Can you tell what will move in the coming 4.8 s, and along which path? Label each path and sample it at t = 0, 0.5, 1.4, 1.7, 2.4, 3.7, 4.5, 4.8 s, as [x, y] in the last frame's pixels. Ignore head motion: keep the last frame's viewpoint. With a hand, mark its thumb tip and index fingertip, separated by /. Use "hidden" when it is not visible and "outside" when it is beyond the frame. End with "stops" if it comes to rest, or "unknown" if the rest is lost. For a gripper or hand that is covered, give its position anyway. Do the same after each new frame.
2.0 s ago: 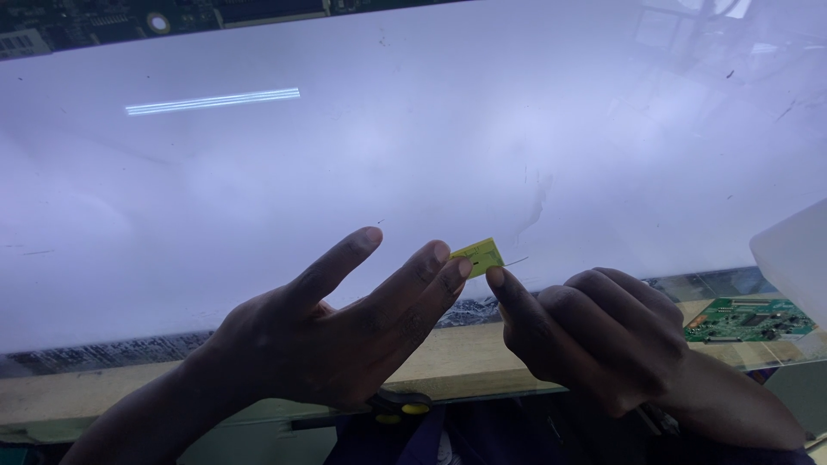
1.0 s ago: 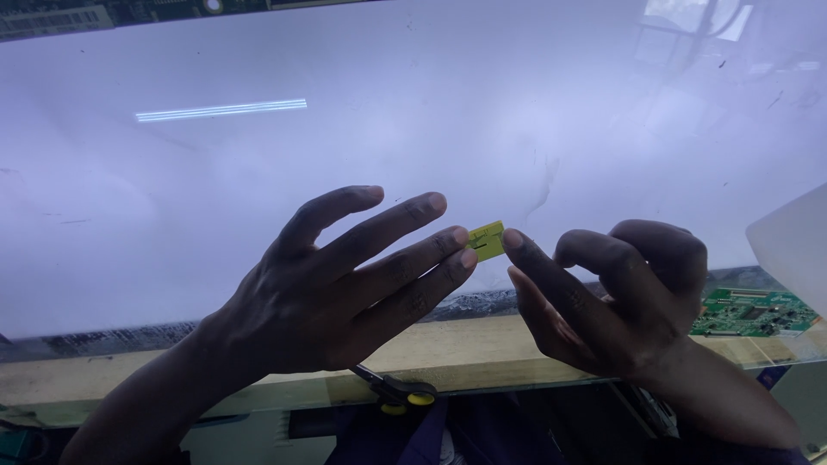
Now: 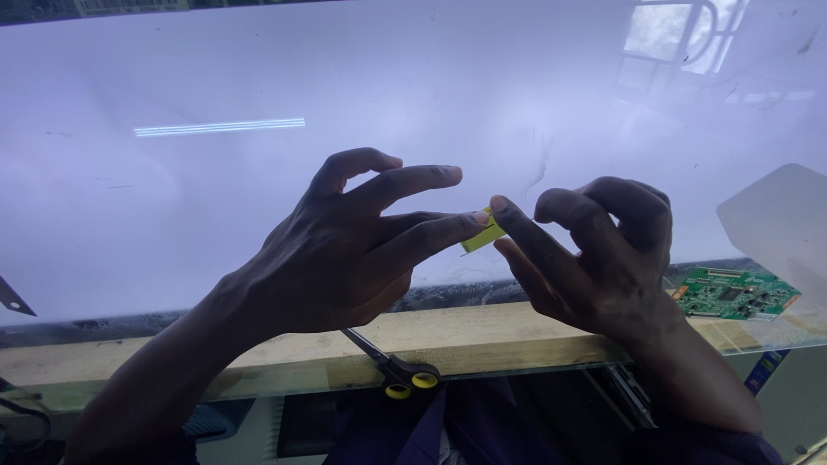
yellow flexible chip film: [483, 230] [478, 236] [431, 199] [445, 207] [448, 253] [444, 246] stops
thin adhesive backing strip: [465, 253] [464, 261] [460, 227] [458, 209] [471, 244] [470, 239] stops
left hand: [407, 226]/[474, 217] [446, 190]/[495, 165] [449, 210]/[443, 199] [451, 207]/[442, 203] [460, 256]/[450, 245] [457, 247]/[450, 240] stops
right hand: [504, 232]/[505, 203] [497, 219]/[507, 219] [475, 201]/[469, 209] [506, 237]/[470, 200] [476, 254]/[493, 231] [475, 242]/[478, 228] [471, 240]/[475, 236] [475, 238]/[479, 239]

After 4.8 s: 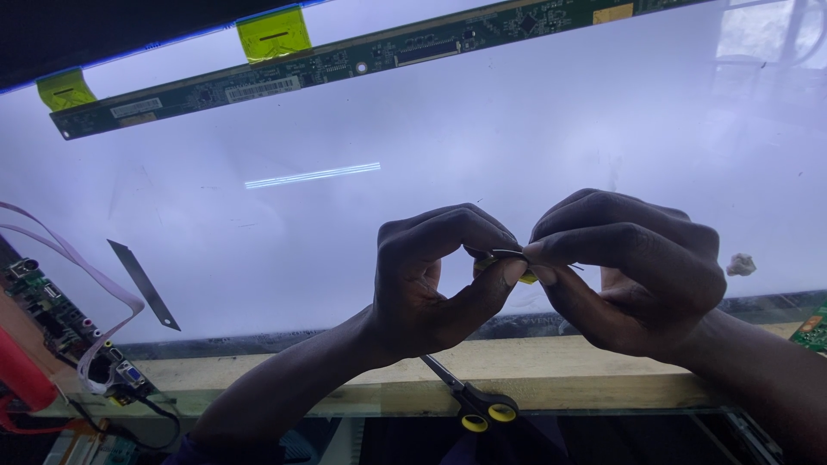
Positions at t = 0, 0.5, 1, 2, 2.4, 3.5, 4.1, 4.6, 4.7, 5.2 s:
thin adhesive backing strip: [527, 254] [530, 255] [530, 255] [531, 257] [529, 258] [526, 260] [516, 249] stops
left hand: [518, 260]/[511, 261] [519, 261]/[509, 261] [519, 261]/[511, 260] [515, 262]/[512, 249] [512, 261]/[511, 251] [509, 257]/[508, 252] [489, 246]/[488, 241] [476, 240]/[473, 238] stops
right hand: [538, 254]/[542, 254] [535, 255]/[537, 247] [533, 255]/[538, 248] [534, 255]/[536, 248] [534, 255]/[536, 248] [535, 261]/[536, 251] [552, 266]/[545, 242] [539, 259]/[541, 249] [538, 255]/[541, 251] [543, 249]/[539, 246]

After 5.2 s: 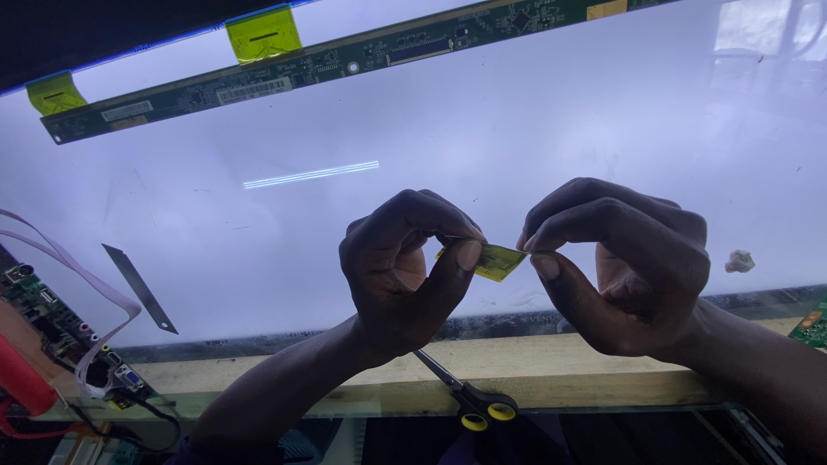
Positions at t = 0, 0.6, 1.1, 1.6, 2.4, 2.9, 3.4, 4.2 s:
thin adhesive backing strip: [507, 248] [506, 248] [504, 244] [507, 250] [507, 251] [507, 252] [514, 253] [529, 260]
right hand: [537, 249]/[535, 247] [536, 245]/[533, 242] [536, 240]/[532, 241] [536, 250]/[535, 251] [531, 260]/[536, 258] [530, 260]/[536, 260] [550, 275]/[539, 249] [563, 248]/[550, 252]

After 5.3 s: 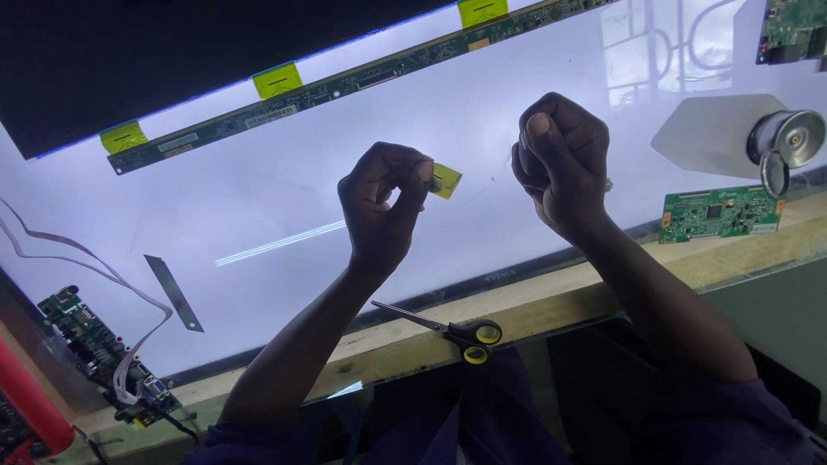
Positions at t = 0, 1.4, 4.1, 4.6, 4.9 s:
yellow flexible chip film: [441, 180] [468, 182] hidden hidden hidden
left hand: [424, 168]/[426, 164] [455, 166]/[439, 180] unknown
right hand: [540, 115]/[525, 147] [653, 362]/[640, 346] [525, 405]/[517, 405] [616, 376]/[599, 391] [620, 369]/[603, 388]

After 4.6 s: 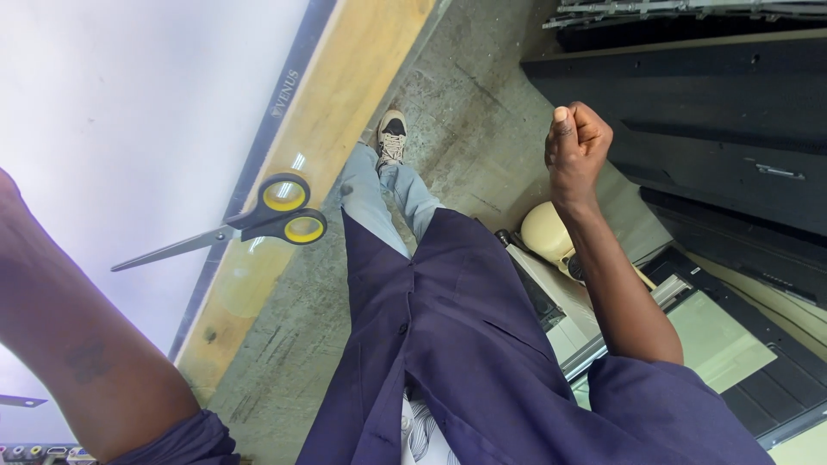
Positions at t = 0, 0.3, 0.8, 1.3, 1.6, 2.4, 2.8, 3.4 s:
right hand: [560, 105]/[551, 140] [551, 94]/[545, 136] outside unknown

